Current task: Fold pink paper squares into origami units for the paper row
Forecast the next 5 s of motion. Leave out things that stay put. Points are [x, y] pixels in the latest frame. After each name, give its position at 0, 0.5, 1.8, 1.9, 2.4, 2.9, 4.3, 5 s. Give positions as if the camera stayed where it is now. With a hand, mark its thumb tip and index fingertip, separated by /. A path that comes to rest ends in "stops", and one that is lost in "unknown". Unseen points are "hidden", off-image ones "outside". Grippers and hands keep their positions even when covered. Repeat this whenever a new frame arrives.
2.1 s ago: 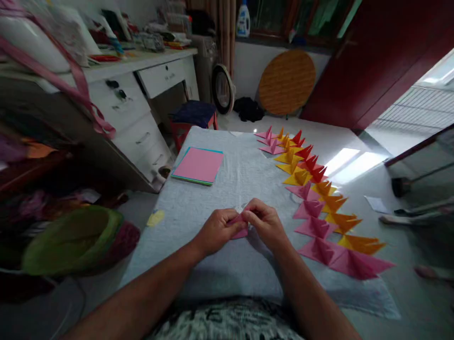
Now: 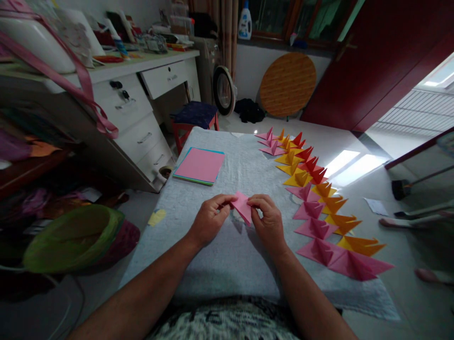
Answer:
folded pink origami paper: [242, 207] [236, 212] [236, 206] [235, 207] [236, 205] [237, 206] [229, 204] [235, 208]
left hand: [231, 205]/[238, 200] [227, 215]/[236, 206] [229, 200]/[226, 202] [229, 200]/[227, 200] [234, 214]/[239, 211] [233, 216]/[237, 215] [235, 206]/[238, 197] [235, 199]/[233, 195]
right hand: [253, 207]/[247, 207] [246, 213]/[237, 208] [244, 201]/[243, 207] [244, 201]/[244, 206] [244, 210]/[236, 212] [248, 213]/[242, 214] [247, 215]/[235, 203] [247, 217]/[237, 200]

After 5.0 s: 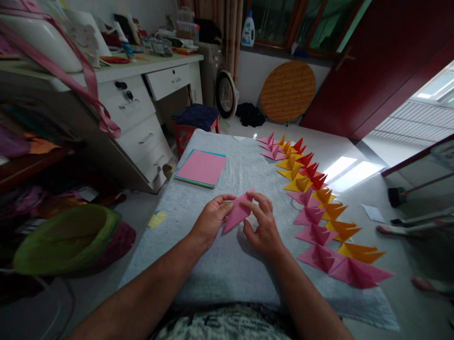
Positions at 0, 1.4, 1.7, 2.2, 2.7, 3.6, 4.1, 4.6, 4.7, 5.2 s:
folded pink origami paper: [238, 212] [236, 213] [236, 212] [235, 213] [236, 212] [239, 215] [240, 214] [238, 210] [242, 211] [251, 205]
left hand: [237, 203]/[235, 199] [231, 209]/[235, 213] [231, 207]/[229, 209] [229, 216]/[232, 214] [227, 220]/[230, 219] [234, 209]/[234, 213] [240, 208]/[235, 199] [236, 210]/[234, 206] [237, 211]/[238, 207] [246, 219]/[247, 214]
right hand: [249, 222]/[240, 204] [245, 212]/[239, 211] [245, 207]/[244, 210] [242, 220]/[234, 218] [247, 219]/[239, 218] [247, 214]/[245, 212] [248, 210]/[246, 208] [250, 217]/[245, 207] [250, 216]/[245, 211] [252, 209]/[252, 213]

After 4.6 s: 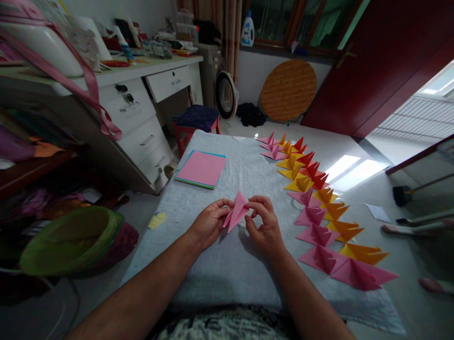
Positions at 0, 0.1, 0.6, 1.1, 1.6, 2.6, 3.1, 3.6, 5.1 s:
folded pink origami paper: [237, 211] [241, 212] [250, 206] [248, 206] [247, 207] [247, 204] [244, 208] [241, 210] [237, 211]
left hand: [235, 211]/[233, 206] [236, 212]/[237, 207] [245, 220]/[246, 215] [238, 210]/[242, 211] [242, 216]/[246, 213] [242, 213]/[245, 217] [237, 208]/[239, 209] [244, 217]/[239, 218] [243, 212]/[239, 213]
right hand: [249, 217]/[244, 208] [249, 216]/[244, 211] [251, 209]/[251, 214] [249, 209]/[250, 213] [249, 209]/[249, 212] [241, 215]/[243, 214] [245, 210]/[246, 214] [244, 216]/[243, 218] [240, 211]/[244, 221]

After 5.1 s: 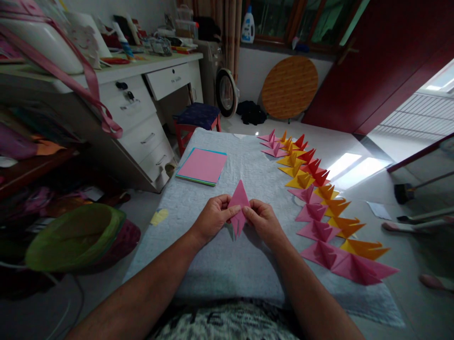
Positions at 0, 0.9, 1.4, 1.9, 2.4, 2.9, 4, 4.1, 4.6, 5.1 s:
folded pink origami paper: [238, 207] [237, 207] [239, 214] [239, 223] [241, 221] [241, 211] [238, 209] stops
left hand: [244, 208]/[240, 209] [232, 198]/[227, 189] [243, 216]/[237, 222] [248, 219]/[240, 227] [248, 221]/[241, 228] [242, 206]/[241, 206] [233, 214]/[239, 206] [235, 211]/[238, 207] [231, 204]/[231, 204] [231, 203]/[231, 202]
right hand: [241, 207]/[245, 217] [242, 211]/[248, 218] [241, 211]/[244, 213] [246, 205]/[250, 214] [265, 192]/[261, 200] [245, 203]/[248, 207] [247, 210]/[240, 209] [247, 208]/[241, 209] [246, 202]/[243, 205] [247, 201]/[246, 206]

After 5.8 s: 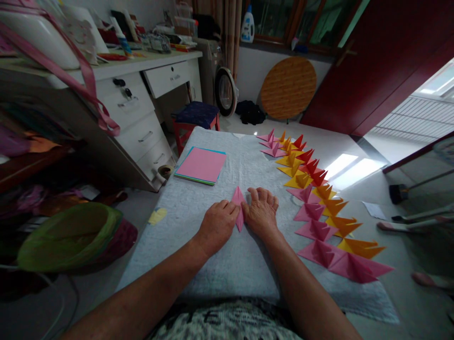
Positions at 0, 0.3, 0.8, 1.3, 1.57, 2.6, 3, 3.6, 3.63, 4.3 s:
folded pink origami paper: [238, 208] [239, 208] [239, 207] [238, 207] [238, 207] [241, 206] [241, 199] stops
left hand: [235, 216]/[238, 212] [233, 217]/[237, 214] [231, 218]/[235, 218] [241, 207]/[242, 207] [242, 197]/[240, 199] [229, 215]/[239, 209] [234, 206]/[233, 206] [234, 200]/[231, 205] [234, 201]/[231, 205] [236, 204]/[241, 198]
right hand: [245, 202]/[248, 191] [248, 203]/[250, 188] [249, 203]/[249, 203] [244, 206]/[243, 203] [245, 211]/[239, 200] [249, 209]/[240, 208] [248, 204]/[245, 207] [249, 201]/[248, 207] stops

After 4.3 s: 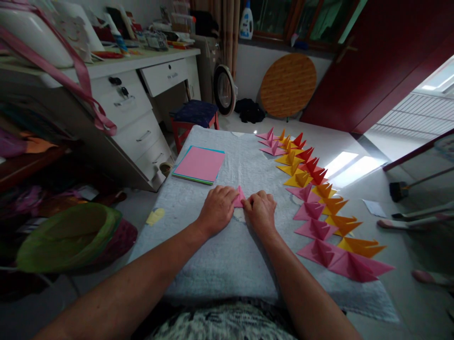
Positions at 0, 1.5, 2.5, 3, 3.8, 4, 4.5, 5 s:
left hand: [234, 204]/[240, 197] [242, 226]/[243, 211] [233, 213]/[238, 210] [232, 209]/[234, 210] [233, 211]/[233, 212] [232, 212]/[231, 215] [235, 214]/[242, 208] [235, 216]/[244, 208]
right hand: [245, 199]/[247, 205] [252, 202]/[249, 206] [244, 203]/[249, 203] [250, 204]/[248, 202] [248, 200]/[247, 205] [248, 200]/[247, 205] [247, 201]/[247, 202] [249, 210]/[237, 203]

